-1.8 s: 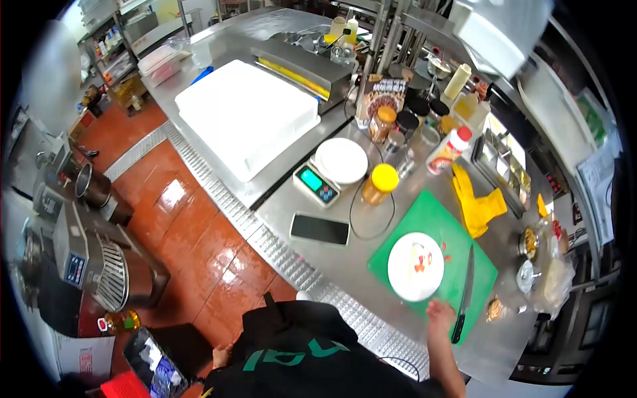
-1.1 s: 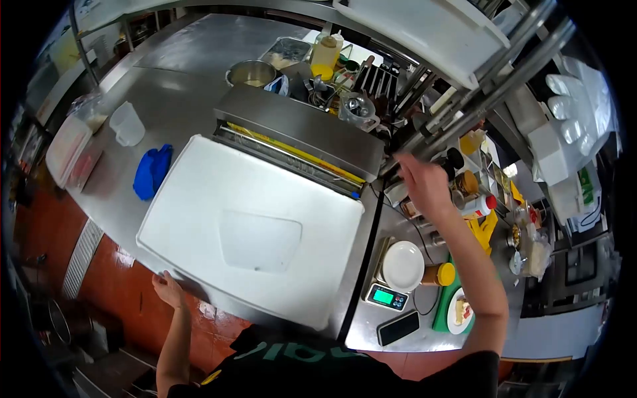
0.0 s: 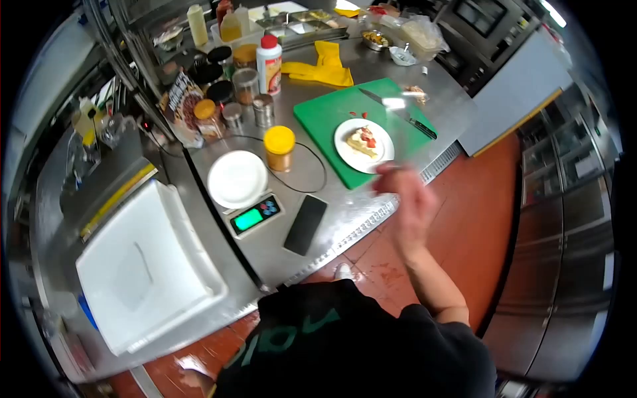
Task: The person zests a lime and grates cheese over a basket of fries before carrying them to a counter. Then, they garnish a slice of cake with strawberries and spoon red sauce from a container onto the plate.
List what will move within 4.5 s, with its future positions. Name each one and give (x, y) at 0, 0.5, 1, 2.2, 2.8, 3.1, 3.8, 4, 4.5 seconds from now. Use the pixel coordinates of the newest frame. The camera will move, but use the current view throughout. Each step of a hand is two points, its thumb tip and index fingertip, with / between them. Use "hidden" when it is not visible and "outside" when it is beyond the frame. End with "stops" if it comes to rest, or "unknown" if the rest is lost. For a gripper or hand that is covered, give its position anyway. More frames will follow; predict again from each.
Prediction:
small metal tongs: (398, 134) (473, 191) (433, 152) (385, 150) (384, 150) (387, 146) (390, 126) (386, 130) (399, 137)
strawberry piece: (371, 143) (371, 143) (371, 143) (371, 143) (370, 141) (375, 137) (380, 116) (376, 120) (384, 114)
left hand: (167, 345)/(158, 346) (322, 295)/(319, 286) (347, 223)/(347, 218) (346, 209)/(344, 210) stops
right hand: (403, 176)/(383, 185) (478, 203)/(466, 193) (441, 166)/(437, 161) (391, 158)/(391, 149) (388, 159)/(388, 149) (394, 155)/(394, 146) (400, 130)/(391, 133) (394, 132)/(386, 135) (408, 143)/(405, 143)

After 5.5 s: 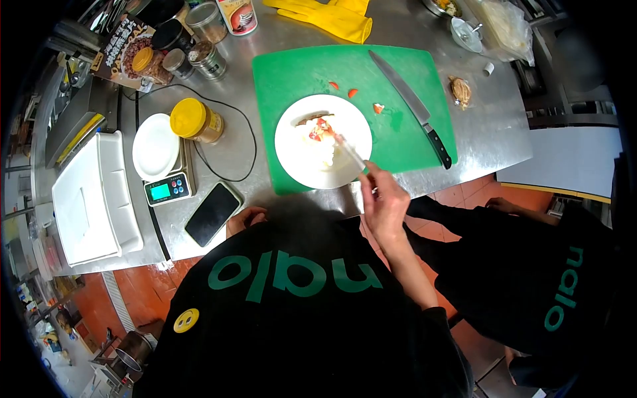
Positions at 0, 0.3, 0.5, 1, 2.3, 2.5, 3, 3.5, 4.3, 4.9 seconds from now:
small metal tongs: (353, 155) (392, 144) (390, 146) (354, 147) (396, 130) (406, 148) (400, 159) (335, 151) (392, 101) (381, 103)
strawberry piece: (338, 138) (382, 125) (378, 130) stops
strawberry piece: (322, 123) (322, 123) (322, 123) (322, 123) (379, 110) (392, 128) stops
strawberry piece: (315, 136) (315, 136) (315, 136) (315, 136) (315, 136) (315, 136) (315, 136) (314, 136) (379, 88) (375, 88)
right hand: (363, 177)/(368, 161) (403, 153)/(397, 153) (400, 153)/(392, 155) (367, 167)/(370, 149) (406, 142)/(400, 141) (418, 154)/(411, 157) (403, 172)/(408, 157) (343, 165)/(344, 148) (398, 113)/(401, 102) (389, 126)/(389, 108)

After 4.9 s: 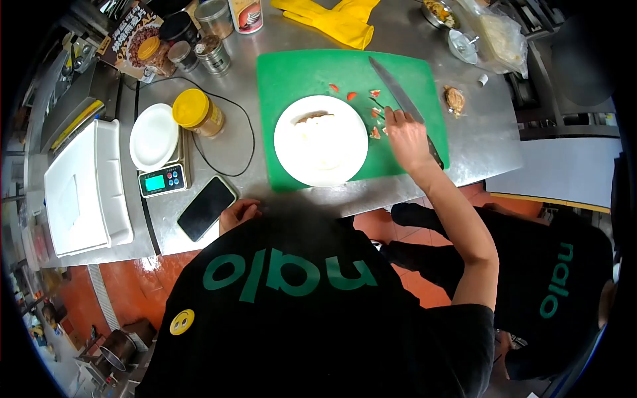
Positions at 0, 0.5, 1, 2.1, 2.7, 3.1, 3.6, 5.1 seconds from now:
small metal tongs: (380, 106) (347, 163) (329, 155) (391, 146) (402, 119) stops
stainless steel fridge door: hidden hidden hidden hidden hidden hidden (420, 169) (468, 210)
left hand: (254, 206)/(256, 204) (249, 225)/(251, 223) (249, 235)/(250, 232) (249, 221)/(251, 219) (253, 228)/(254, 225) (286, 246)/(285, 247) (352, 294)/(349, 295) (476, 184)/(482, 160)
right hand: (387, 128)/(389, 111) (355, 176)/(356, 161) (339, 169)/(339, 156) (396, 156)/(400, 150) (405, 129)/(420, 122) (420, 226)/(419, 226) (455, 175)/(450, 169) (406, 149)/(407, 150)

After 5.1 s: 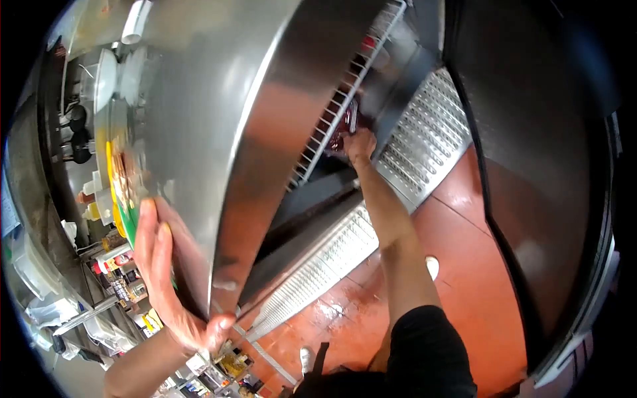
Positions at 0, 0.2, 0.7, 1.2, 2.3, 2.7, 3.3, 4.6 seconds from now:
clear plastic container of red sauce: (341, 129) (363, 146) (354, 386) (190, 388) (184, 370) (188, 368) (191, 370) (172, 377)
clear plastic wrap: hidden (363, 143) (354, 386) (189, 387) (185, 370) (188, 368) (175, 379) (173, 377)
left hand: (234, 317)/(157, 222) (237, 315)/(161, 228) (252, 385)/(212, 364) (183, 384)/(178, 372) (191, 375)/(189, 366) (192, 375)/(191, 367) (193, 378)/(191, 370) (175, 375)/(163, 370)
right hand: (346, 134)/(354, 129) (384, 151)/(391, 144) outside (196, 397)/(196, 392) (176, 372)/(178, 365) (183, 364)/(184, 362) (163, 377)/(165, 377) (167, 382)/(163, 379)

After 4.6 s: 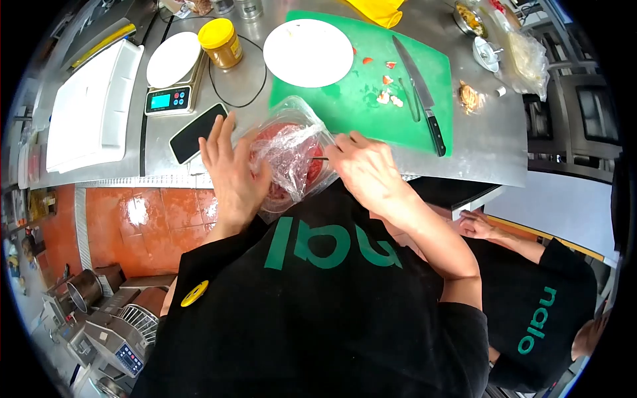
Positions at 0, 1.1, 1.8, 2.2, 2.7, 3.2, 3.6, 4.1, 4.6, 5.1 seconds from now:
clear plastic container of red sauce: (286, 159) (278, 158) (278, 157) (278, 155) (281, 153) (282, 155) (275, 148) (263, 130) (262, 121) (262, 119)
clear plastic wrap: (282, 159) (274, 161) (273, 160) (273, 159) (276, 158) (275, 158) (268, 148) (255, 131) (258, 124) (258, 123)
long metal spoon: (320, 158) hidden (310, 191) (322, 166) (338, 167) (363, 159) (374, 146) (365, 84) (342, 25) (338, 20)
left hand: (274, 159)/(253, 127) (255, 171)/(248, 170) (258, 172)/(249, 171) (256, 171)/(231, 146) (256, 159)/(246, 144) (251, 158)/(241, 139) (240, 153)/(233, 139) (229, 138)/(221, 126) (234, 141)/(217, 125) (234, 138)/(216, 124)
right hand: (343, 167)/(341, 156) (320, 178)/(319, 169) (329, 194)/(330, 185) (336, 182)/(335, 172) (353, 151)/(347, 160) (393, 146)/(382, 155) (413, 135)/(402, 143) (424, 77)/(409, 86) (369, 23)/(362, 28) (359, 17)/(354, 22)

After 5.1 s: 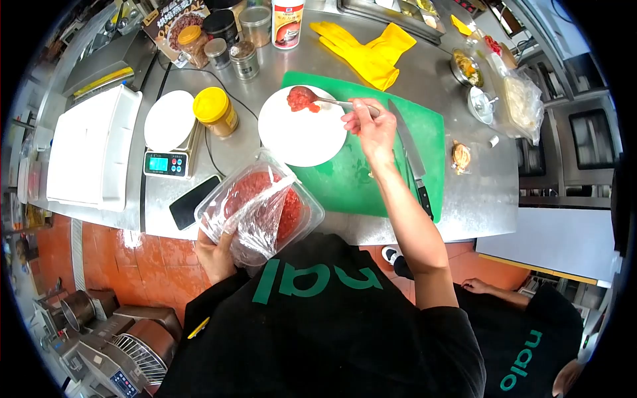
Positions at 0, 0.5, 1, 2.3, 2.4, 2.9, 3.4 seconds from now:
long metal spoon: (334, 102) (341, 103) (335, 115) (365, 138) (368, 179) (317, 208) (353, 211)
right hand: (356, 100)/(350, 104) (363, 103)/(356, 104) (346, 129)/(348, 120) (402, 166)/(401, 160) (415, 193)/(409, 191) (331, 203)/(328, 204) (390, 206)/(380, 211)

